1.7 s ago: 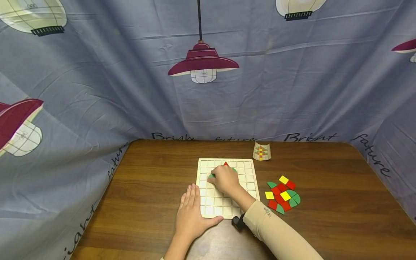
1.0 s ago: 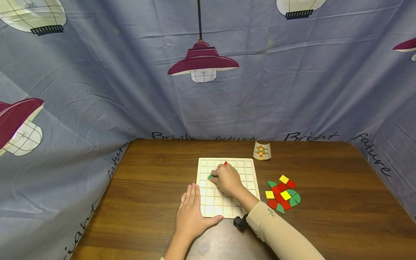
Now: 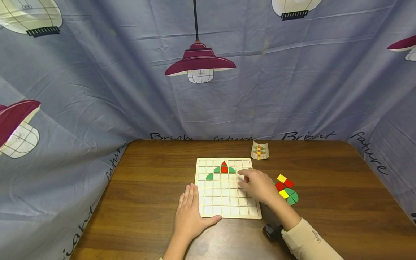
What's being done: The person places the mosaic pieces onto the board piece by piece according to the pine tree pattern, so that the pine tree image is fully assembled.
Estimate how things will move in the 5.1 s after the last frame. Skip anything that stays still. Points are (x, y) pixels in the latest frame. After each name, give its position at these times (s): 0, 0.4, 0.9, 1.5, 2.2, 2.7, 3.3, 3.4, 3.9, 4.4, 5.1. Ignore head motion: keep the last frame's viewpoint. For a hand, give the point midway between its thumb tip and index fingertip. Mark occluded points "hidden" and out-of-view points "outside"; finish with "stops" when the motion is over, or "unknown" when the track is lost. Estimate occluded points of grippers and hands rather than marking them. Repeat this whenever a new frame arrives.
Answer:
red square tile: (289, 183) (289, 183) (289, 183) (285, 183) (283, 183) (283, 180) (261, 173) (253, 172) (222, 173) (217, 176) (217, 176)
right hand: (242, 180) (279, 180) (296, 186) (292, 186) (288, 185) (287, 182) (266, 173) (257, 172) (226, 173) (221, 177) (220, 179)

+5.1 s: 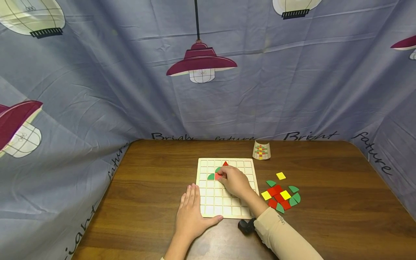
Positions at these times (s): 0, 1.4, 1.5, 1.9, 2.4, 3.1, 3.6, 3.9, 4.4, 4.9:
yellow square tile: (281, 176) (281, 176) (281, 176) (281, 176) (280, 175) (280, 174) (267, 170) (248, 171) (227, 175) (226, 175)
right hand: (222, 179) (233, 177) (237, 177) (267, 178) (287, 179) (286, 178) (273, 170) (252, 172) (231, 176) (230, 176)

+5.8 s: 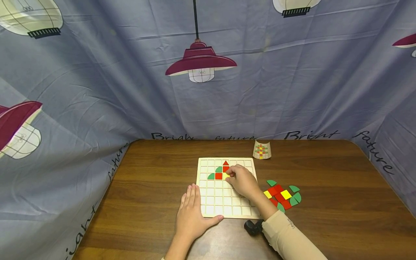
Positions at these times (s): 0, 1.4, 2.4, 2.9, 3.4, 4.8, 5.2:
red square tile: (280, 198) hidden (280, 195) (282, 192) (281, 182) (235, 175) (234, 175)
right hand: (230, 178) (266, 178) (284, 191) (286, 193) (286, 184) (238, 177) (237, 177)

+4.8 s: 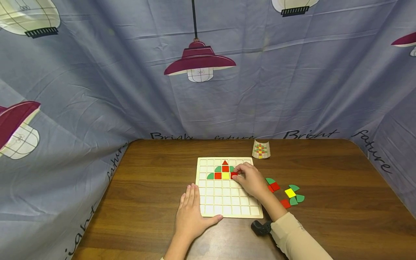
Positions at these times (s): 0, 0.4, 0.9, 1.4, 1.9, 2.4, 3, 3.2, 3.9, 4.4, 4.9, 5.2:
green quarter-circle tile: (270, 181) (270, 181) (270, 181) (270, 181) (270, 180) (270, 180) (269, 178) (266, 175) (243, 174) stops
right hand: (237, 176) (236, 177) (236, 178) (238, 181) (259, 176) (272, 181) (269, 179) (264, 176) (244, 175) stops

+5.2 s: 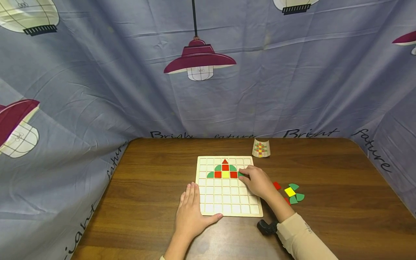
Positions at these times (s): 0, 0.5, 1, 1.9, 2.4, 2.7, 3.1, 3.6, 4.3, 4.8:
green quarter-circle tile: (294, 186) (294, 186) (294, 186) (294, 186) (294, 187) (293, 185) (292, 183) (293, 183) (283, 177) (246, 178)
right hand: (242, 176) (245, 179) (261, 175) (296, 184) (300, 188) (299, 188) (297, 185) (295, 185) (284, 178) (247, 180)

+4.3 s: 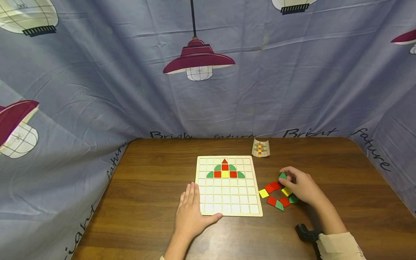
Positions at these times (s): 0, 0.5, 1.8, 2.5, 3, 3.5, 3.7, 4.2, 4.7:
green quarter-circle tile: (283, 176) (245, 177) (219, 181) stops
right hand: (283, 177) (246, 179) (219, 184) (221, 187) (219, 187) stops

